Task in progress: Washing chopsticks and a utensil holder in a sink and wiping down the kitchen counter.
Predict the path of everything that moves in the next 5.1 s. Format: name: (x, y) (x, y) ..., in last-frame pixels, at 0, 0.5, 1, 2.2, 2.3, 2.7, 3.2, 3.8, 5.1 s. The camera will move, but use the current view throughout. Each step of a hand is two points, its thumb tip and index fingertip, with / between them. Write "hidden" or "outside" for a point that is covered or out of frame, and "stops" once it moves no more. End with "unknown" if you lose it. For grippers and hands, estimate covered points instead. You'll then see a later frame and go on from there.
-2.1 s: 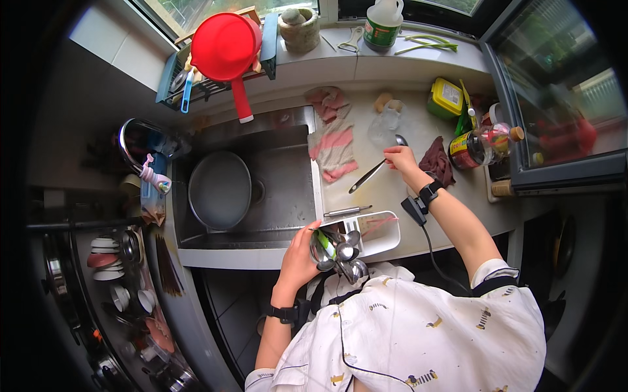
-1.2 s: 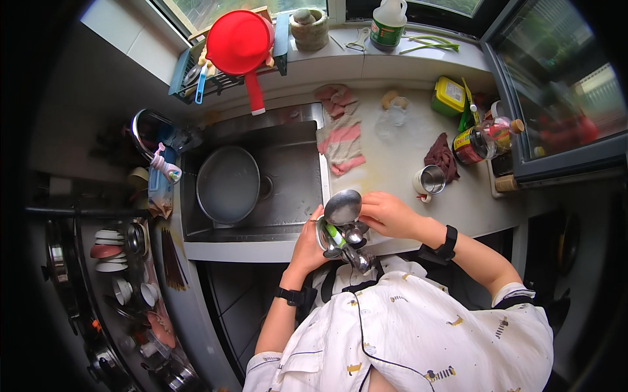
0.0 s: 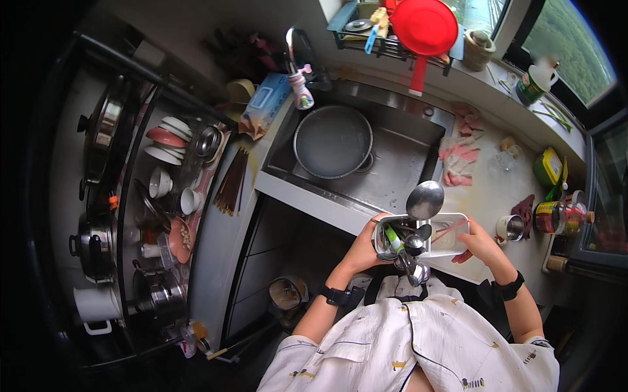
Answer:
steel ladle: (422, 206) (262, 177) (252, 128) (228, 109) (225, 112) (213, 128) (215, 123) stops
white utensil holder with spoons: (422, 238) (299, 215) (280, 169) (255, 150) (251, 149) (239, 158) stops
bundle of brown chopsticks: (232, 182) (232, 182) (244, 170) (255, 194) (249, 203) (234, 230) (265, 219) (319, 175) (287, 191)
left hand: (399, 259)/(391, 214) (296, 233)/(280, 194) (260, 196)/(233, 177) (253, 212)/(247, 209) (251, 219)/(247, 217) (244, 245)/(245, 244) (265, 239)/(272, 239) (326, 191)/(336, 196) (297, 207)/(296, 206)
right hand: (461, 239)/(456, 219) (351, 214)/(347, 199) (321, 180)/(322, 167) (289, 158)/(295, 146) (285, 160)/(291, 147) (266, 164)/(278, 156) (295, 185)/(303, 189) (340, 177)/(344, 177) (265, 161)/(266, 153)

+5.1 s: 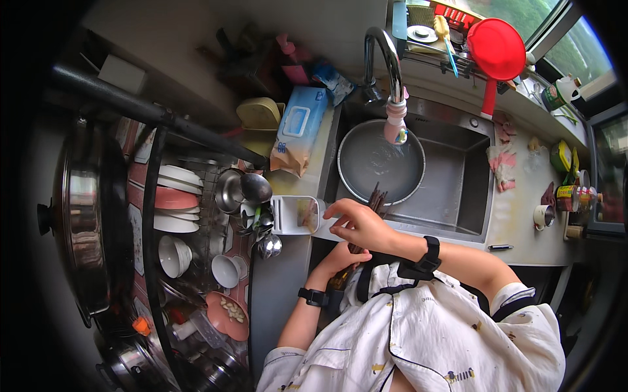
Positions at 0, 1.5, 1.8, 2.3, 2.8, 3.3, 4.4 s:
bundle of brown chopsticks: (359, 240) (451, 185) (450, 188) (441, 185) (437, 193) (446, 181) (420, 157)
left hand: (370, 252)/(366, 250) (397, 158)/(424, 160) (411, 154)/(435, 158) (409, 155)/(437, 158) (425, 154)/(452, 158) (426, 161)/(440, 177) (373, 151)/(375, 150)
right hand: (341, 220)/(337, 209) (468, 159)/(465, 171) (463, 162)/(462, 174) (452, 160)/(450, 168) (447, 161)/(446, 168) (447, 163)/(446, 172) (424, 138)/(418, 145)

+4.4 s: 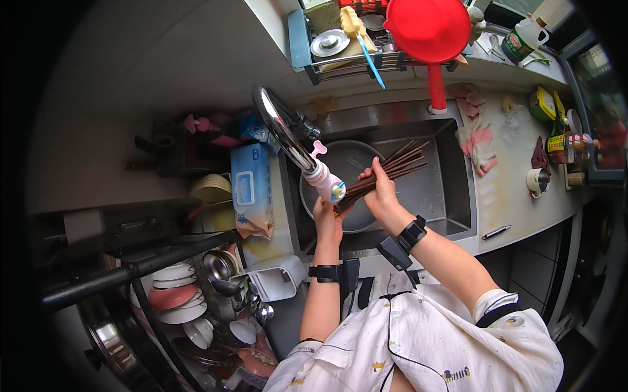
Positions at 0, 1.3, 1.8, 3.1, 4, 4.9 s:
bundle of brown chopsticks: (381, 176) (371, 209) (366, 218) (359, 214) (364, 205) (405, 205)
left hand: (329, 188)/(333, 184) (333, 189)/(342, 192) (331, 186)/(348, 185) (322, 193)/(334, 194) (283, 159)/(303, 155) (370, 202)/(389, 198)
right hand: (377, 155)/(374, 166) (376, 216)/(374, 207) (374, 224)/(370, 212) (360, 230)/(361, 227) (360, 213)/(361, 204) (380, 214)/(384, 212)

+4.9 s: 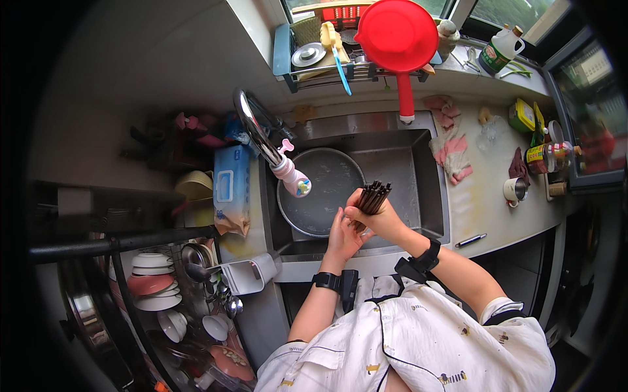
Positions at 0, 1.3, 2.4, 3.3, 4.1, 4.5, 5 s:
steel ladle: (199, 272) (199, 272) (199, 272) (212, 259) (215, 272) (216, 276) (254, 292)
white utensil holder with spoons: (242, 275) (242, 275) (244, 269) (241, 273) (244, 281) (243, 286) (268, 280)
bundle of brown chopsticks: (369, 204) (399, 195) (222, 302) (250, 282) (257, 288) (258, 292) (295, 303)
left hand: (342, 205)/(362, 202) (318, 262)/(320, 255) (275, 287)/(280, 282) (267, 287)/(269, 282) (277, 284)/(274, 276) (279, 295)/(275, 287) (282, 300)/(277, 292)
right hand: (345, 210)/(349, 210) (401, 184)/(399, 181) (266, 288)/(247, 270) (280, 262)/(274, 251) (273, 276)/(280, 256) (276, 271)/(273, 254) (311, 267)/(306, 253)

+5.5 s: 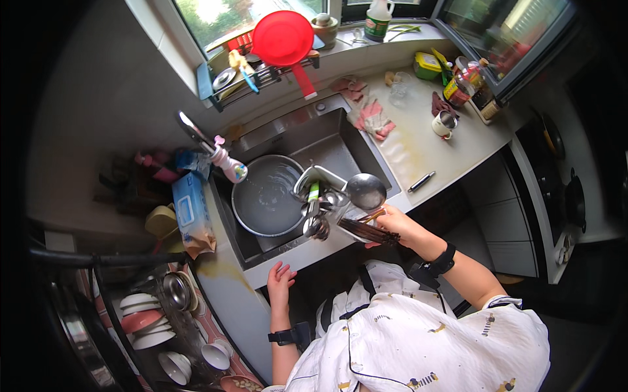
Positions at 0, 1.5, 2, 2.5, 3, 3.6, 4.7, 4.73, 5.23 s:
steel ladle: (363, 194) (500, 110) (498, 103) (498, 103) (498, 103) (498, 103) hidden hidden hidden
white utensil holder with spoons: (336, 201) (480, 121) stops
bundle of brown chopsticks: (369, 232) (488, 137) (489, 128) (489, 128) (489, 128) (489, 128) hidden hidden hidden
pink and white striped cloth: (373, 119) (372, 126) (414, 152) (389, 130) (375, 128) (406, 158) (228, 276) (233, 278) (241, 275)
steel peeler: (422, 181) (422, 181) (422, 181) (422, 181) (417, 188) (331, 206) hidden hidden (130, 232)
left hand: (285, 269)/(279, 260) (372, 147)/(369, 134) (424, 170)/(425, 158) (396, 203)/(395, 188) (402, 210)/(401, 202) (328, 216)/(327, 211) (227, 277)/(233, 280) (227, 277)/(233, 281) (256, 303)/(240, 296)
right hand: (381, 218)/(365, 210) (484, 145)/(476, 146) (423, 145)/(419, 140) (372, 135)/(373, 121) (381, 147)/(366, 139) (414, 179)/(407, 164) (233, 283)/(217, 275) (235, 282)/(222, 275) (139, 245)/(132, 235)

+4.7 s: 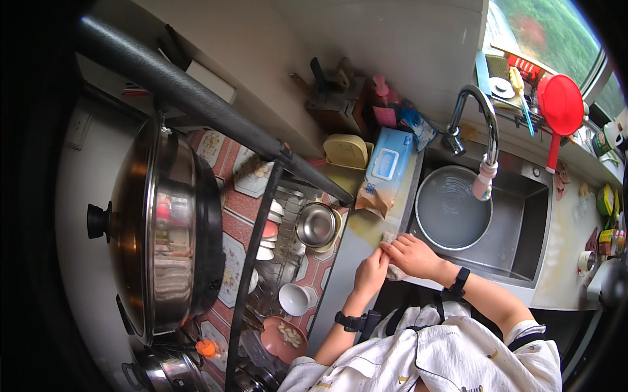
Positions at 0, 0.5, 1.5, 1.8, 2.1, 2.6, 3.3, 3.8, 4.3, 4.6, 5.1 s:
pink and white striped cloth: (394, 257) (401, 259) (401, 259) (401, 259) (401, 259) (401, 259) (394, 254) (390, 251) (354, 250) (387, 223) (349, 244)
steel peeler: hidden (341, 145) (248, 118) (264, 121) stops
blue pack of wet wipes: (386, 170) (386, 170) (386, 170) (386, 170) (386, 170) (392, 176) (398, 268) (344, 320) (346, 310) stops
left hand: (387, 251)/(386, 255) (373, 280)/(365, 263) (380, 293)/(368, 265) (382, 293)/(370, 265) (382, 291)/(367, 264) (382, 277)/(369, 258) (378, 294)/(387, 286) (329, 335)/(330, 330) (339, 329)/(332, 328) (387, 291)/(382, 281) (370, 314)/(363, 302)
right hand: (395, 262)/(389, 248) (331, 157)/(328, 141) (264, 133)/(258, 123) (296, 142)/(286, 127) (382, 204)/(380, 191) (390, 201)/(399, 206) (422, 305)/(420, 297) (401, 266)/(393, 261) (355, 261)/(345, 249) (396, 229)/(385, 214) (355, 254)/(347, 248)

